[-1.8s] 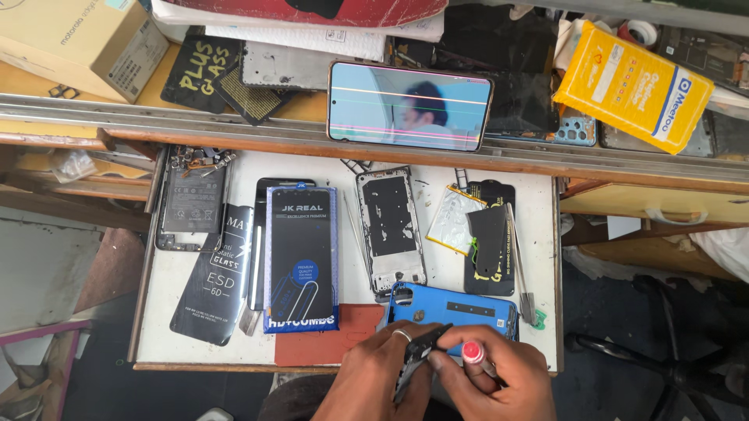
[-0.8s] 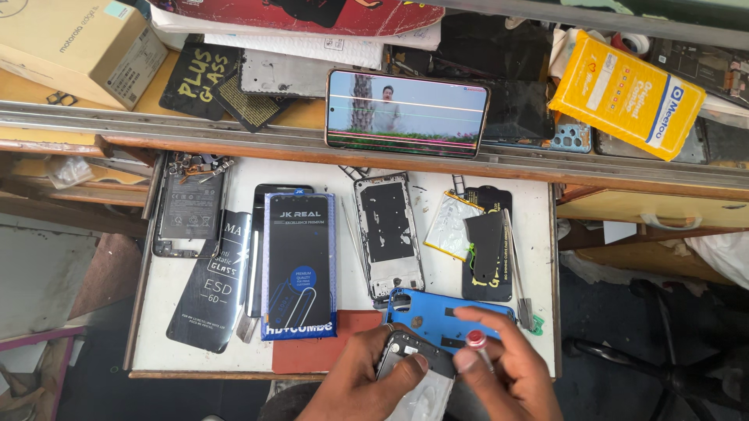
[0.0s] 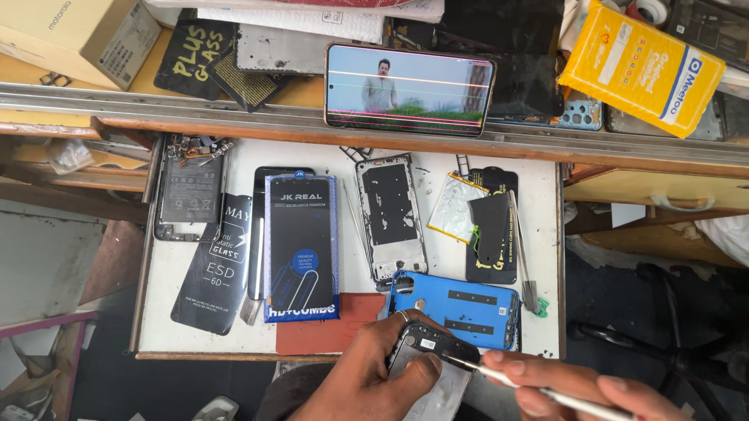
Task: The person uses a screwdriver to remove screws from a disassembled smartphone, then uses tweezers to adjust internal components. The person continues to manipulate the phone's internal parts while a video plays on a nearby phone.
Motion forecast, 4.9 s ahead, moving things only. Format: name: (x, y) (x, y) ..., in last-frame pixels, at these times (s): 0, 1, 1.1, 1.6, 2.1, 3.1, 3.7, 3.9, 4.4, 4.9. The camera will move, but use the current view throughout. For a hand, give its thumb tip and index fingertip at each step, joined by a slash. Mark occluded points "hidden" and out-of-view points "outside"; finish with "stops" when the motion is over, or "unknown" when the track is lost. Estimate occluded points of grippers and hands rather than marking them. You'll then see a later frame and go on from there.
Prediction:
disassembled smartphone chassis: (431, 377) (425, 362) (428, 364) (430, 365) (430, 364) (399, 364) (423, 366) (434, 370) stops
silver screwdriver with red cap: (544, 394) (498, 376) (495, 379) (512, 370) (536, 381) (486, 329) (519, 344) (502, 350) (494, 352) (504, 346)
left hand: (436, 364)/(441, 328) (425, 356)/(431, 340) (426, 360)/(433, 343) (425, 361)/(429, 341) (423, 366)/(430, 342) (402, 344)/(404, 342) (428, 356)/(425, 332) (446, 368)/(427, 338) (442, 370)/(438, 361) (440, 375)/(432, 352)
right hand: (598, 364)/(522, 363) (471, 357)/(481, 320) (463, 354)/(462, 329) (516, 376)/(508, 350) (532, 361)/(498, 364) (473, 322)/(469, 310) (482, 334)/(481, 328) (466, 346)/(468, 343) (458, 348)/(459, 345) (461, 354)/(466, 344)

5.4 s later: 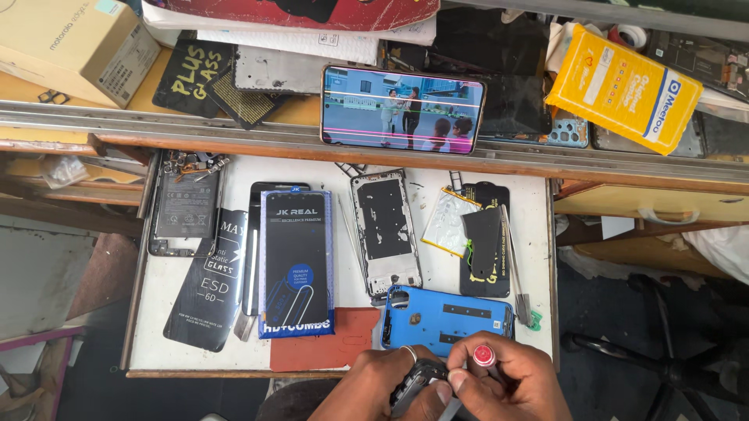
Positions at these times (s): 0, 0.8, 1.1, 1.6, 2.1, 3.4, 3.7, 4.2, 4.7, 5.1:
disassembled smartphone chassis: (419, 388) (433, 393) (434, 396) (421, 380) (420, 380) (418, 383) (411, 386) (414, 382) (410, 378) (424, 387)
silver screwdriver with red cap: (488, 364) (553, 400) (552, 410) (475, 401) (480, 385) (632, 326) (488, 340) (480, 337) (474, 331) (526, 348)
left hand: (441, 388)/(444, 376) (437, 370)/(435, 383) (435, 373)/(433, 385) (423, 369)/(425, 372) (418, 370)/(423, 369) (423, 365)/(420, 372) (419, 355)/(425, 361) (419, 353)/(428, 356) (415, 352)/(419, 354) (429, 373)/(426, 346)
right hand: (458, 375)/(458, 374) (569, 397)/(528, 365) (542, 412)/(526, 388) (468, 405)/(463, 383) (481, 362)/(469, 346) (609, 331)/(618, 311) (477, 333)/(473, 324) (472, 335)/(473, 327) (472, 337)/(474, 319) (508, 353)/(500, 355)

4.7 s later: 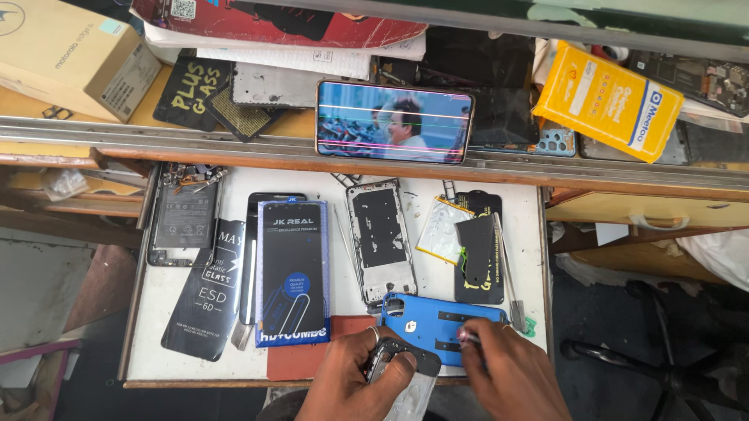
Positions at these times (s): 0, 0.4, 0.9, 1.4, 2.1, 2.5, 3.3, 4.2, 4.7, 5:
disassembled smartphone chassis: (405, 385) (419, 394) (418, 390) (420, 387) (427, 387) stops
silver screwdriver with red cap: (469, 339) (519, 354) (465, 372) (454, 378) (490, 357) (492, 356) (490, 359) (492, 347) (488, 351) (489, 360)
left hand: (410, 359)/(414, 361) (424, 380)/(421, 353) (430, 380)/(423, 342) (426, 376)/(422, 340) (429, 387)/(429, 349) (430, 387)/(431, 349) (429, 390)/(433, 352) (433, 386)/(435, 351) (434, 390)/(437, 356) (437, 392)/(440, 360)
right hand: (468, 345)/(470, 327) (501, 359)/(494, 362) (453, 369)/(454, 358) (453, 372)/(453, 357) (458, 375)/(465, 355) (458, 376)/(463, 355) (455, 383)/(459, 364) (459, 374)/(461, 355) (457, 379)/(459, 360) (462, 386)/(460, 366)

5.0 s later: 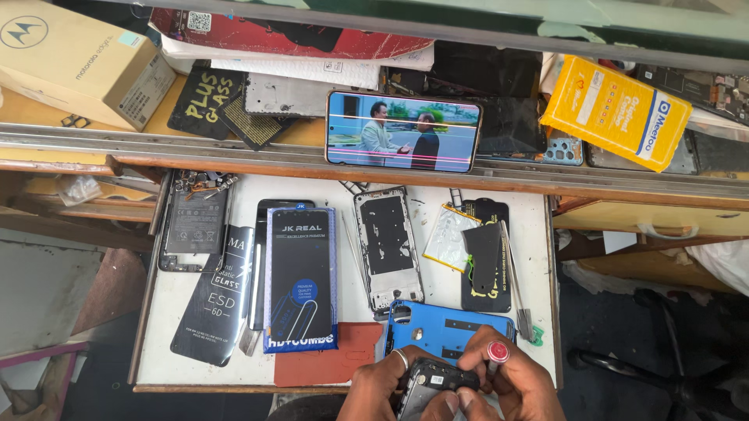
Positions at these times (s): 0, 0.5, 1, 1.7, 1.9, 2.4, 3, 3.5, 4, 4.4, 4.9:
disassembled smartphone chassis: (433, 393) (438, 389) (429, 385) (430, 392) (428, 392) (423, 387) (423, 382) (422, 381) (401, 388) (405, 386) (404, 380)
silver screwdriver with red cap: (494, 364) (503, 370) (539, 390) outside outside (484, 415) (489, 398) (507, 401) (533, 361) (490, 365) (479, 358)
left hand: (443, 395)/(446, 363) (452, 387)/(450, 372) (438, 375)/(443, 355) (441, 384)/(442, 354) (441, 379)/(441, 356) (434, 377)/(438, 348) (429, 383)/(437, 347) (430, 378)/(436, 348) (411, 363)/(409, 335) stops
right hand: (467, 390)/(465, 369) (470, 382)/(472, 361) (549, 360)/(547, 332) (610, 392)/(540, 396) (585, 399)/(521, 395) (498, 418)/(472, 395) (487, 367)/(477, 344) (475, 397)/(461, 367) (510, 350)/(510, 336) (482, 364)/(487, 360) (474, 367)/(480, 348)

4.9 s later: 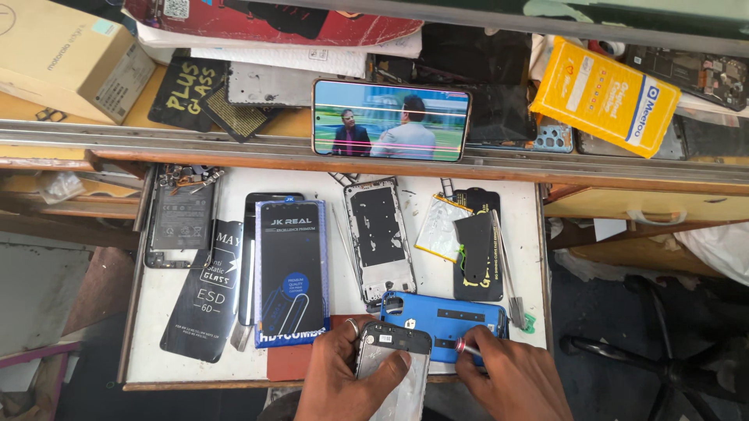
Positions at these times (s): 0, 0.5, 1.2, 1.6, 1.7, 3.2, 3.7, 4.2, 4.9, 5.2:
disassembled smartphone chassis: (392, 374) (398, 380) (421, 401) (419, 388) (419, 387) hidden hidden hidden (442, 391) (452, 406)
silver screwdriver with red cap: (468, 349) (501, 344) (467, 378) (459, 390) (456, 392) (485, 359) hidden hidden (552, 401) (509, 413)
left hand: (403, 355)/(398, 328) (408, 359)/(404, 333) outside/(435, 389) (425, 405)/(412, 388) (424, 405)/(411, 389) (412, 389)/(416, 366) unknown
right hand: (464, 358)/(470, 339) (482, 340)/(482, 349) (446, 385)/(450, 390) (437, 386)/(447, 373) (436, 385)/(445, 372) (463, 368)/(462, 360) unknown

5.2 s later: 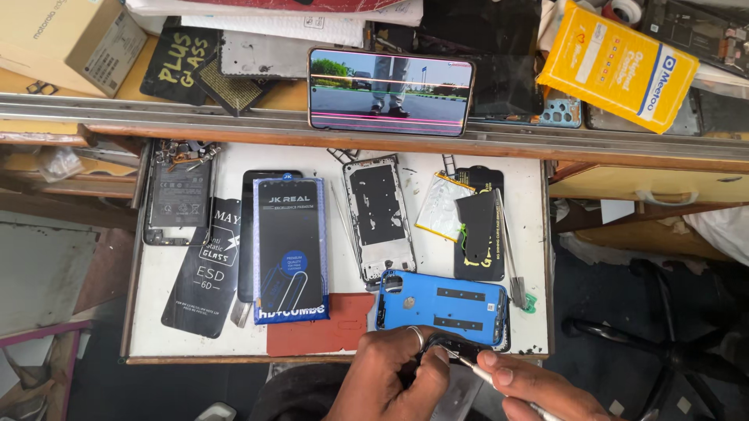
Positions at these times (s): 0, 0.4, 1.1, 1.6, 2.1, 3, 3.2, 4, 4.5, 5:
disassembled smartphone chassis: (451, 379) (454, 378) (443, 363) (443, 359) (440, 363) (373, 353) (381, 353) (452, 323) (471, 307) (475, 302)
silver screwdriver with red cap: (509, 388) (495, 395) (510, 377) (521, 368) (518, 360) (488, 336) (480, 335) (531, 365) (495, 349) (503, 348)
left hand: (437, 356)/(444, 361) (440, 356)/(443, 351) (428, 354)/(423, 364) (432, 349)/(422, 363) (435, 351)/(421, 365) (373, 281)/(362, 321) (376, 286)/(374, 321) (424, 322)/(422, 308) (432, 325)/(445, 311) (447, 326)/(452, 319)
right hand: (524, 416)/(506, 381) (512, 371)/(485, 367) (536, 362)/(500, 339) (519, 359)/(496, 342) (488, 353)/(485, 338) (479, 341)/(485, 335) (475, 342)/(476, 337) (482, 344)/(490, 345) (455, 333)/(457, 326) (461, 329)/(463, 320)

